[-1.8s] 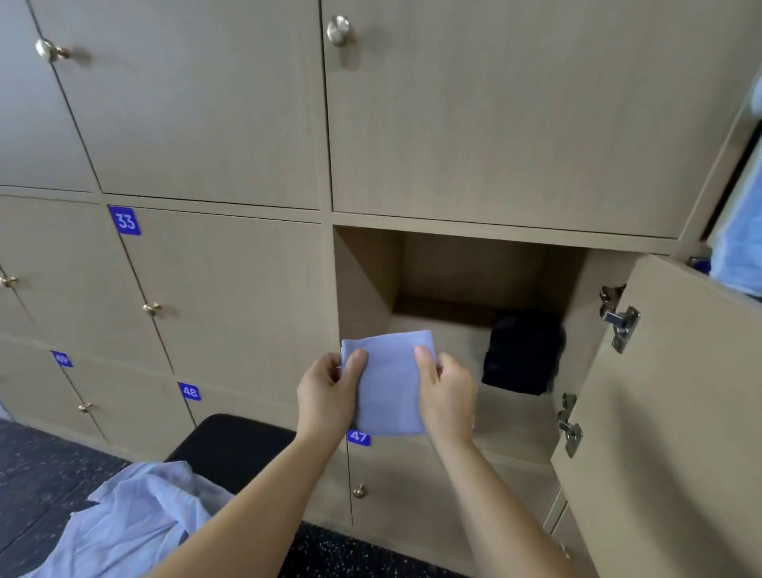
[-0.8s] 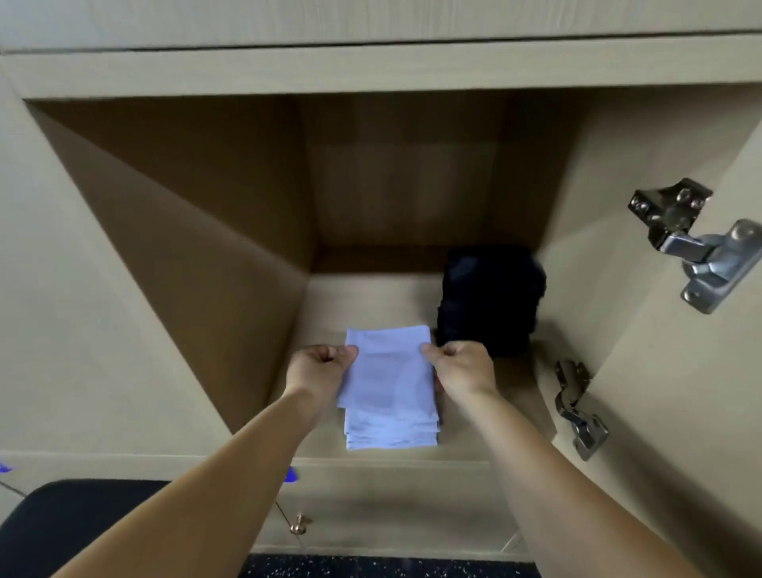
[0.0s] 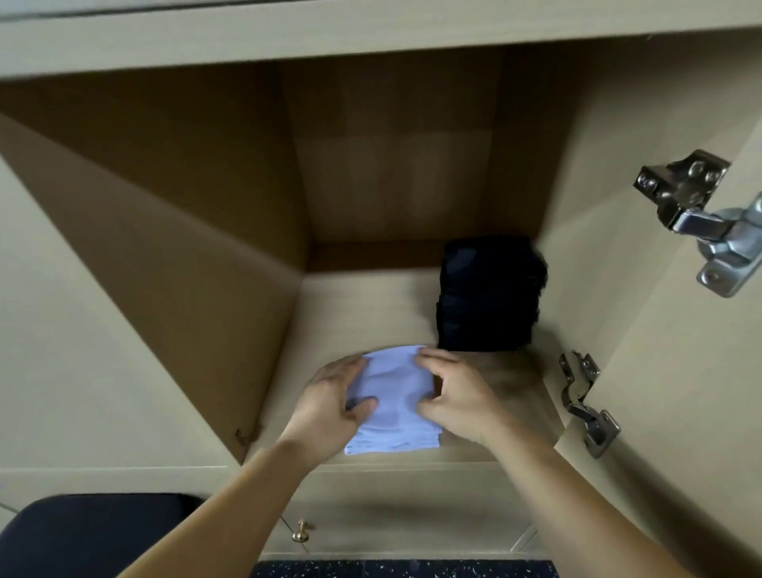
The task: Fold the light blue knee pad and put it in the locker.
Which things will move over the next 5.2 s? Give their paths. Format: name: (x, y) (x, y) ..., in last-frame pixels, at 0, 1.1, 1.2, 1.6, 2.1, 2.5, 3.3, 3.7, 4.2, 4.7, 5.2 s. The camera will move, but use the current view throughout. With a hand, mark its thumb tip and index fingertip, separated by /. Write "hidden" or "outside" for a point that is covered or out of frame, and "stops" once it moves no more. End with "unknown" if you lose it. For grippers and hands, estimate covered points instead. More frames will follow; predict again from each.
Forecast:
light blue knee pad: (392, 393) (401, 371) stops
left hand: (373, 398)/(363, 356) (192, 491)/(167, 404) outside/(51, 479) outside outside outside outside unknown
right hand: (421, 400)/(414, 353) (309, 452)/(319, 375) (224, 523)/(243, 419) outside outside outside outside unknown

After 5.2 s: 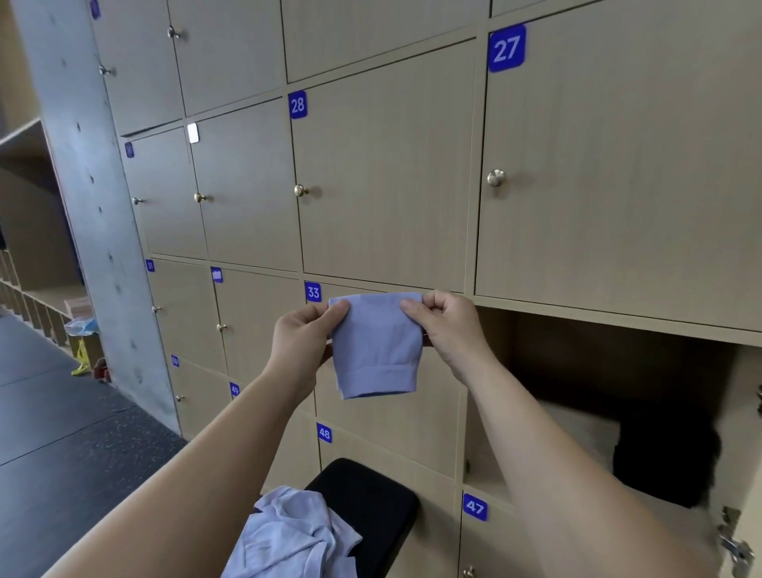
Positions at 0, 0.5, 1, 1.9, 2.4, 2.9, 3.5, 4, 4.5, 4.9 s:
light blue knee pad: (376, 344) (387, 386) (409, 372) (492, 430) (537, 523) (566, 470) (567, 488) (567, 498) (572, 480) (572, 480)
left hand: (347, 303)/(349, 317) (360, 346)/(364, 363) (388, 357)/(383, 386) (467, 391)/(474, 420) (511, 487)/(517, 500) (547, 446)/(534, 445) (549, 461)/(545, 450) (543, 485)/(544, 463) (539, 458)/(527, 431) (458, 445)/(442, 419)
right hand: (400, 300)/(412, 318) (391, 377)/(397, 367) (420, 372)/(422, 363) (537, 408)/(544, 444) (578, 511)/(583, 531) (598, 458)/(602, 469) (601, 477)/(599, 464) (599, 507)/(599, 476) (594, 471)/(601, 446) (518, 455)/(524, 421)

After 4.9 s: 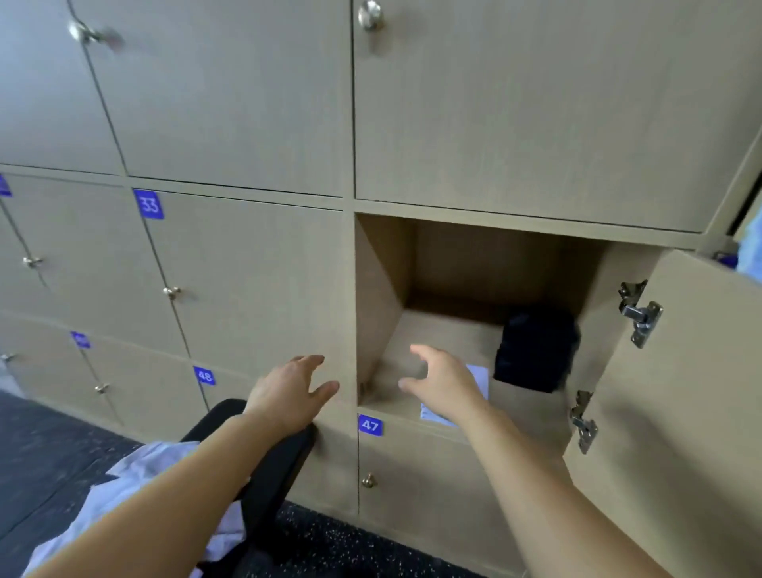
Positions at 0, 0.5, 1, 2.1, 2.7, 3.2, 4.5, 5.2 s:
light blue knee pad: hidden hidden (124, 532) (96, 508) (100, 447) (111, 392) (206, 307) (254, 269)
left hand: (338, 376)/(323, 350) (110, 510)/(102, 476) (77, 560)/(71, 530) (89, 519)/(82, 516) (81, 426)/(73, 419) (54, 314)/(67, 312) (138, 257)/(155, 266) (190, 212)/(201, 226)
right hand: (402, 378)/(411, 340) (228, 477)/(238, 428) (162, 525)/(165, 499) (107, 485)/(92, 457) (119, 392)/(96, 390) (128, 307)/(128, 306) (248, 258)/(278, 275) (291, 207)/(320, 196)

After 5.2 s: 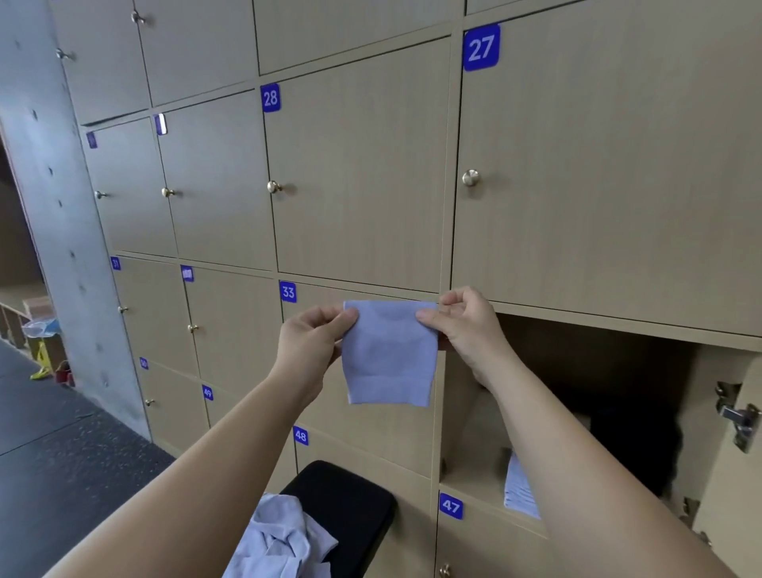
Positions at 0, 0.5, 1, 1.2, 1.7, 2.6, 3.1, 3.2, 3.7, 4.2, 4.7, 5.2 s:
light blue knee pad: (389, 353) (426, 426) (469, 427) (492, 437) (521, 510) (543, 469) (546, 471) (546, 474) (544, 481) (546, 472) stops
left hand: (353, 314)/(356, 322) (415, 372)/(406, 362) (454, 387)/(448, 404) (466, 400)/(470, 436) (493, 470)/(477, 500) (516, 449)/(517, 458) (523, 458)/(525, 444) (522, 464)/(525, 447) (518, 472)/(517, 452) (474, 444)/(459, 424) (299, 495)/(287, 467) outside/(202, 553)
right hand: (417, 311)/(436, 303) (432, 377)/(445, 399) (501, 391)/(516, 430) (532, 412)/(543, 449) (556, 499)/(569, 529) (574, 465)/(580, 485) (579, 485)/(570, 454) (575, 486)/(568, 457) (577, 497)/(573, 472) (532, 456)/(534, 432) (373, 493)/(379, 464) (299, 557)/(304, 552)

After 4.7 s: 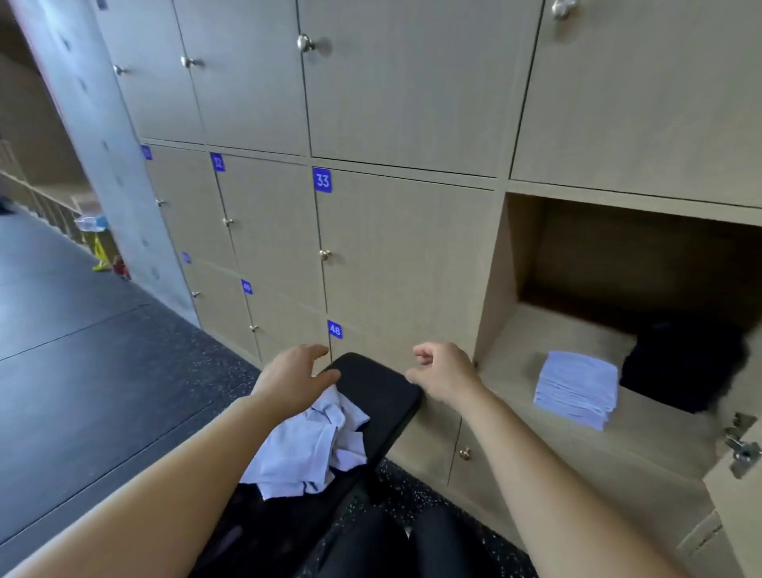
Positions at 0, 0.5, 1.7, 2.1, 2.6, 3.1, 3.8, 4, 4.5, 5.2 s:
light blue knee pad: hidden (286, 444) (292, 404) (311, 338) (365, 254) (382, 269) (402, 332) (421, 319) (462, 337) (542, 411)
left hand: (337, 368)/(324, 344) (255, 430)/(249, 410) (287, 379)/(278, 384) (285, 294)/(286, 301) (336, 202)/(341, 199) (335, 229)/(352, 228) (425, 284)/(407, 280) (425, 260)/(404, 277) (429, 283)/(421, 319) (521, 377)/(516, 394)
right hand: (408, 373)/(414, 350) (335, 421)/(339, 419) (307, 391)/(304, 389) (330, 287)/(330, 285) (378, 267)/(376, 269) (416, 224)/(397, 220) (427, 269)/(417, 287) (441, 267)/(439, 301) (485, 320)/(484, 329) (592, 403)/(616, 424)

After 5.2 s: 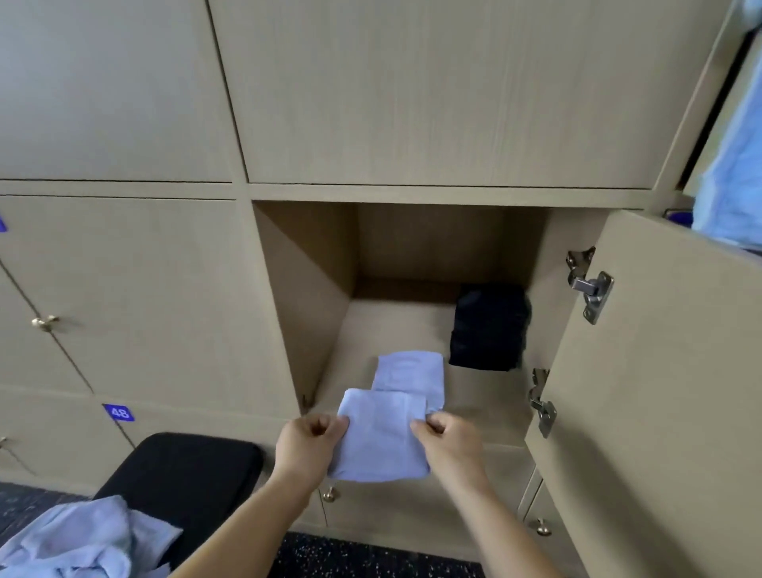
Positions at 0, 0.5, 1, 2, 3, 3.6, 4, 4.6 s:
light blue knee pad: (380, 435) (407, 374) (409, 382) (411, 385) (416, 366) stops
left hand: (341, 418)/(337, 445) (379, 352)/(375, 366) (387, 359)/(382, 365) (397, 377)/(383, 353) outside outside outside outside
right hand: (416, 419)/(438, 443) (427, 355)/(433, 372) (434, 364)/(438, 374) (438, 388)/(435, 359) outside/(132, 527) outside outside (10, 452)/(13, 466)

